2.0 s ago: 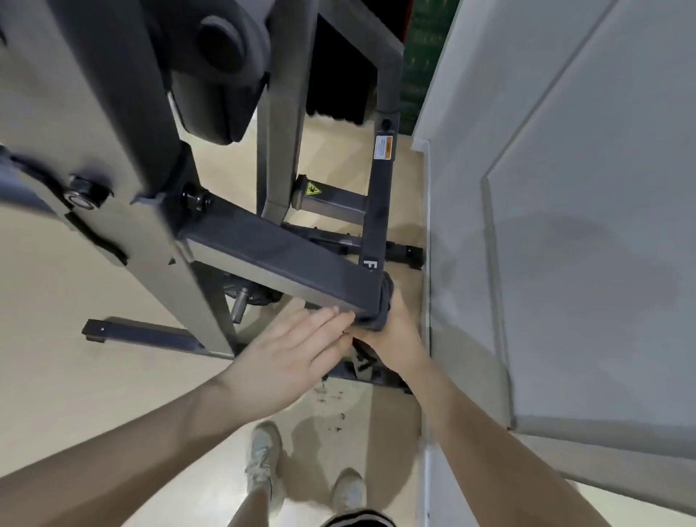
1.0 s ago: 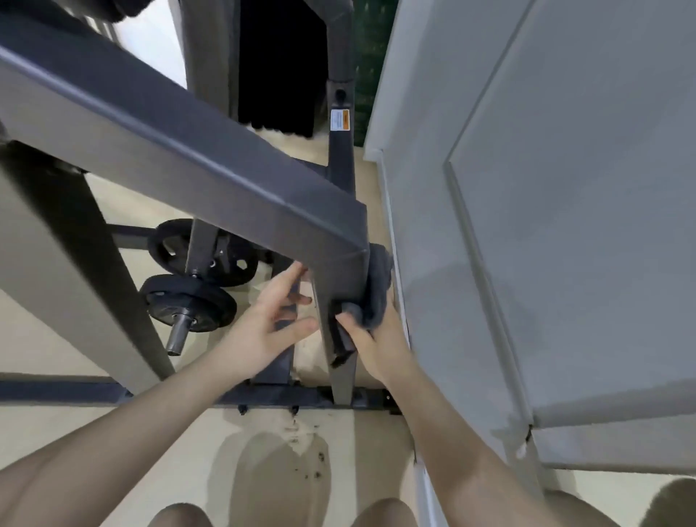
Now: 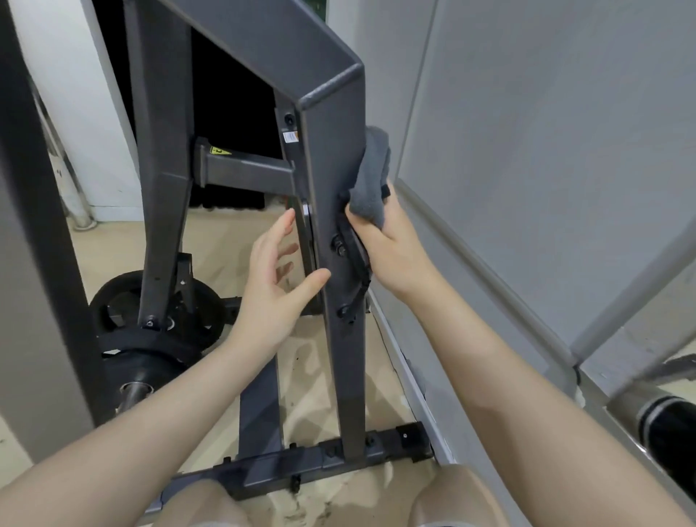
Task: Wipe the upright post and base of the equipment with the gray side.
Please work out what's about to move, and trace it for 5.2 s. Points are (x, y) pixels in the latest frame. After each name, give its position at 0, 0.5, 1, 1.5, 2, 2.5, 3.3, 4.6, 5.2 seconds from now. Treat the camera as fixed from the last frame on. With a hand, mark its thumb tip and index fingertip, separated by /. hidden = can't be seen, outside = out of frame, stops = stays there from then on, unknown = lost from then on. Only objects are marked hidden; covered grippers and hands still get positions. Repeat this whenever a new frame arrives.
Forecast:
gray and yellow cleaning cloth: (370, 187) (378, 245) (375, 324) (350, 350) (346, 342) (345, 344) (351, 391) (352, 417) (354, 425)
left hand: (326, 270)/(299, 213) (327, 297)/(315, 249) (320, 322)/(301, 279) (323, 339)/(323, 303) (313, 352)/(327, 308) (315, 353)/(325, 311) (322, 393)/(335, 336) (325, 440)/(342, 374) (334, 458)/(343, 403)
right hand: (344, 204)/(348, 171) (353, 268)/(347, 259) (358, 331)/(349, 321) (359, 326)/(370, 300) (334, 333)/(371, 288) (336, 335)/(369, 294) (341, 377)/(351, 342) (340, 409)/(351, 368) (347, 426)/(363, 383)

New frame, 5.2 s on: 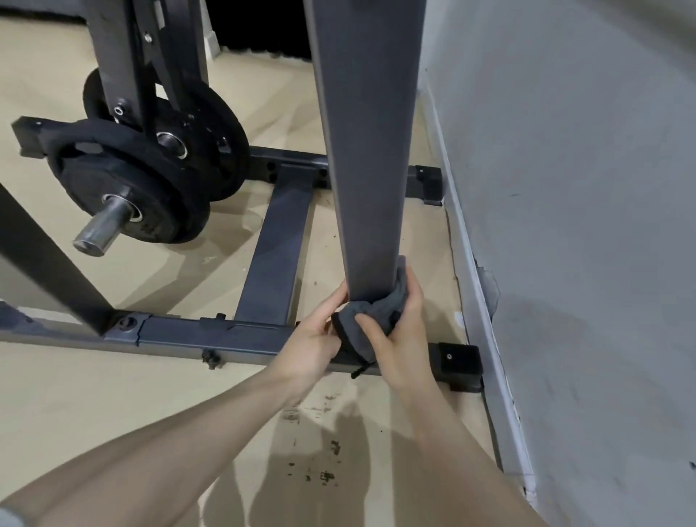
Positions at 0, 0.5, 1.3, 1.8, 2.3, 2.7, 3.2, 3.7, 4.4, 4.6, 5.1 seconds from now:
gray and yellow cleaning cloth: (370, 317) (369, 356) (367, 266) (358, 268) (372, 376) (341, 286) (352, 288) (335, 161) outside hidden hidden
left hand: (329, 353)/(361, 284) (332, 367)/(356, 298) (301, 288)/(334, 205) (281, 255)/(335, 116) (265, 260)/(303, 160) (251, 326)/(272, 288) (274, 364)/(282, 333) (254, 275)/(291, 234) (227, 111)/outside (208, 106)/outside outside
right hand: (359, 316)/(399, 260) (360, 354)/(389, 309) (367, 270)/(390, 200) (366, 243)/(397, 184) (388, 347)/(385, 308) (330, 326)/(333, 307) (349, 341)/(328, 307) (326, 229)/(335, 202) outside unknown

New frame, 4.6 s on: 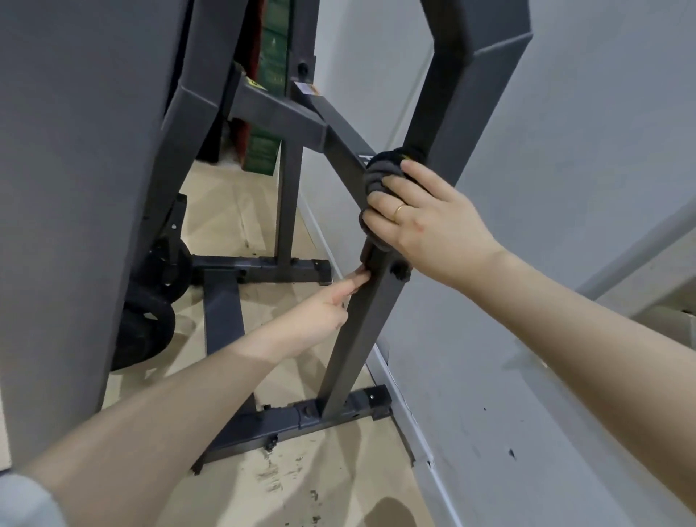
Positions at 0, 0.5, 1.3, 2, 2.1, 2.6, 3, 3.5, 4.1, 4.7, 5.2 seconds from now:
gray and yellow cleaning cloth: (386, 185) (397, 136) outside outside outside outside outside hidden hidden outside outside
left hand: (335, 319)/(363, 267) (332, 238)/(355, 189) unknown
right hand: (400, 208)/(384, 209) (407, 176)/(392, 184) outside outside outside (475, 17)/outside (463, 35)/outside unknown

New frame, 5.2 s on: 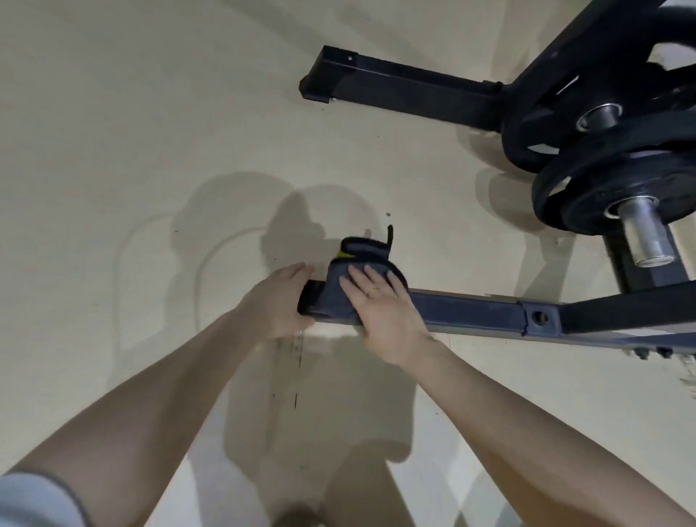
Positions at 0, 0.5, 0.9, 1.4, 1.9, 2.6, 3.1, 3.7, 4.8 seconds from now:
gray and yellow cleaning cloth: (361, 272) (389, 304) (381, 302) (395, 305) (434, 309) (379, 299) (396, 303) (401, 305) (462, 309)
left hand: (311, 317)/(312, 266) (308, 308)/(327, 270) (306, 307)/(325, 269) (304, 305)/(320, 265) (304, 307)/(318, 264) (328, 302)/(330, 269) (332, 302)/(336, 260) (330, 307)/(327, 262) (415, 331)/(412, 283)
right hand: (358, 318)/(340, 271) (367, 287)/(381, 298) (361, 313)/(366, 279) (384, 324)/(381, 284) (422, 316)/(422, 274) (345, 299)/(353, 276) (386, 329)/(382, 283) (386, 316)/(382, 284) (437, 341)/(442, 282)

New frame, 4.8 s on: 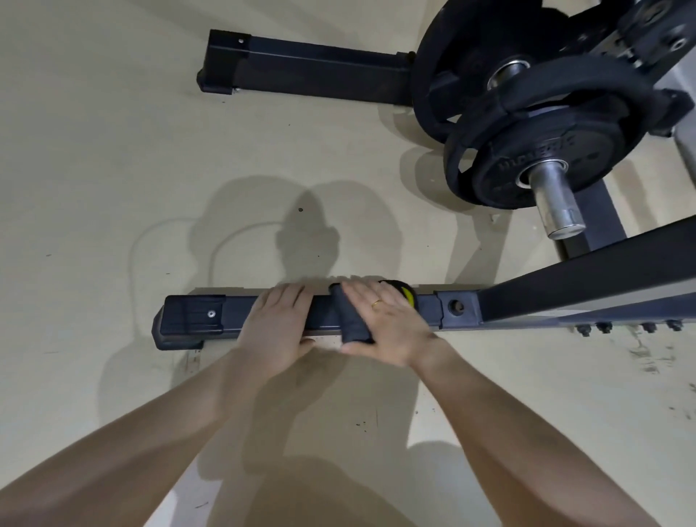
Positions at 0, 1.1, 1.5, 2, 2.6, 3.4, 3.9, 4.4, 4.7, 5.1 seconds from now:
gray and yellow cleaning cloth: (368, 308) (357, 307) (370, 309) (419, 304) (417, 299) (409, 302) (440, 268) (453, 296) (440, 298) (526, 369)
left hand: (315, 338)/(311, 285) (296, 345)/(294, 291) (243, 325)/(257, 286) (302, 333)/(289, 272) (362, 313)/(370, 270) (359, 314)/(365, 271) (360, 313)/(368, 269) (365, 316)/(377, 272) (365, 317)/(377, 274) (466, 346)/(485, 279)
right hand: (339, 347)/(347, 279) (340, 332)/(345, 293) (374, 330)/(361, 296) (430, 331)/(419, 291) (407, 310)/(396, 279) (379, 319)/(388, 274) (446, 282)/(433, 260) (448, 307)/(439, 296) (464, 320)/(450, 303) (558, 355)/(555, 357)

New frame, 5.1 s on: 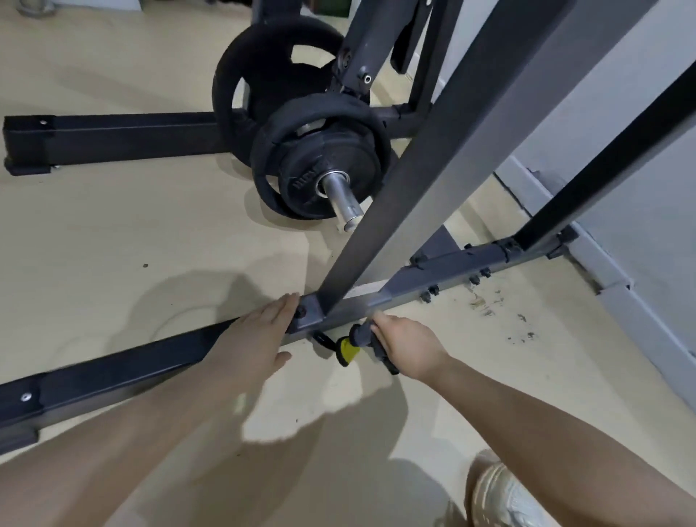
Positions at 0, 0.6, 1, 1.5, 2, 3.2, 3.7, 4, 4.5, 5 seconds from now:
gray and yellow cleaning cloth: (357, 343) (404, 279) (405, 281) (398, 277) (405, 277) (419, 290) (422, 287) (413, 288) (448, 267) (449, 264)
left hand: (294, 341)/(293, 279) (356, 295)/(326, 265) (353, 308)/(334, 269) (367, 345)/(353, 336) (382, 325)/(384, 287) (378, 332)/(380, 308) (364, 334)/(381, 286) (367, 330)/(384, 285) (407, 298)/(414, 265) (419, 300)/(421, 270)
right hand: (374, 323)/(378, 326) (377, 304)/(371, 275) (385, 318)/(374, 284) (400, 311)/(386, 280) (431, 296)/(399, 285) (391, 302)/(407, 280) (401, 290)/(417, 276) (396, 297)/(403, 282) (445, 299)/(440, 285) (462, 305)/(444, 269)

